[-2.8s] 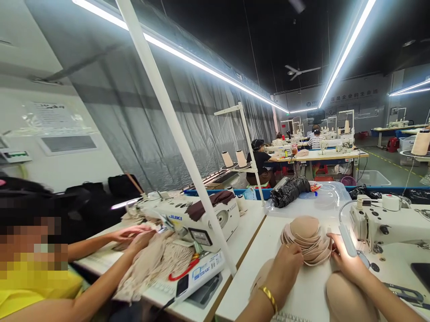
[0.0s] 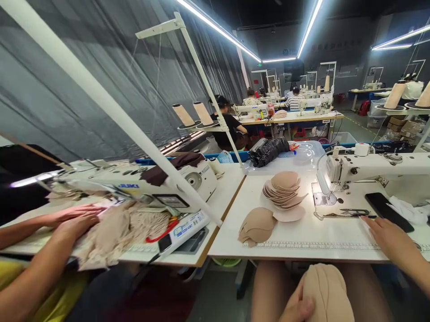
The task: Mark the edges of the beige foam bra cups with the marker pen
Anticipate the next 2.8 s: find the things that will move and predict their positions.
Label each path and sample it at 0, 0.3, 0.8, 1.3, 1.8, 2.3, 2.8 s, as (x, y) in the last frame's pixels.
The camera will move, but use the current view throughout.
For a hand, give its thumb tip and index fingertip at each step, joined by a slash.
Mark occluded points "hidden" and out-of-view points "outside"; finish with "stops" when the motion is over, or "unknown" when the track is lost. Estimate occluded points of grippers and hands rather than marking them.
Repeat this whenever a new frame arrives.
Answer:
thick stack of beige foam bra cups: (326, 294) (329, 298) outside (331, 314) (328, 310) (322, 298) (344, 307)
white marker pen with pink end: (370, 232) (368, 289) (359, 279) (369, 308) (358, 299) hidden hidden
left hand: (306, 305)/(320, 271) (308, 309)/(319, 267) (319, 305)/(330, 287) (313, 290)/(320, 270) (302, 274)/(320, 270) (287, 273)/(304, 257) (311, 277)/(329, 272)
right hand: (367, 223)/(361, 220) (359, 268)/(352, 257) (352, 273)/(343, 263) (343, 296)/(345, 290) (343, 291)/(342, 283) unknown

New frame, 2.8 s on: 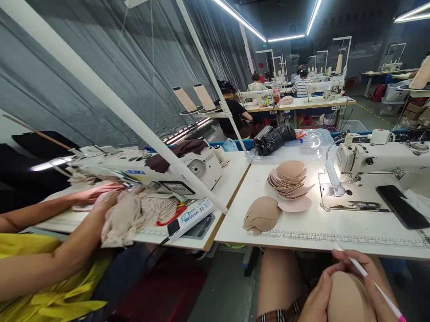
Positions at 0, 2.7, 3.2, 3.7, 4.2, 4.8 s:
thick stack of beige foam bra cups: (349, 299) (322, 291) (323, 293) (323, 294) stops
left hand: (316, 269)/(335, 264) (307, 270)/(316, 264) unknown

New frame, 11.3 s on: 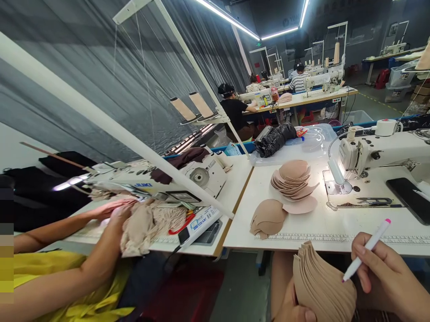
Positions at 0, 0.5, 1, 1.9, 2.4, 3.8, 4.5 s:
white marker pen with pink end: (367, 250) (369, 253) (368, 258) (366, 261) (366, 262) (363, 267) (361, 272)
right hand: (355, 241)/(358, 269) (356, 248)/(358, 273) (353, 253)/(357, 282) unknown

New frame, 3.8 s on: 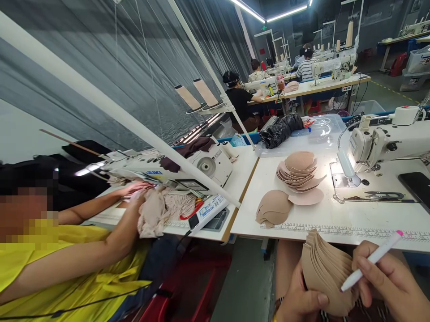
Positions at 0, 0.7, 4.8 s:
thick stack of beige foam bra cups: hidden (326, 271) (289, 144)
small stack of beige foam bra cups: (273, 207) (273, 207) (329, 302)
right hand: (359, 254)/(358, 283) (353, 263)/(357, 295) unknown

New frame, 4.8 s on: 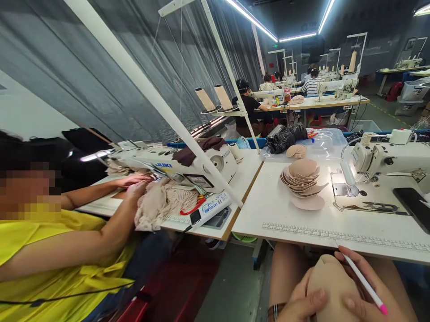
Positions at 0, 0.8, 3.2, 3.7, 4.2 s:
small stack of beige foam bra cups: (332, 288) (345, 305) (334, 290) (333, 289) (343, 294)
left hand: (319, 290)/(332, 268) (326, 303)/(332, 275) (317, 286)/(320, 253) (316, 277)/(315, 252) (315, 271)/(334, 261)

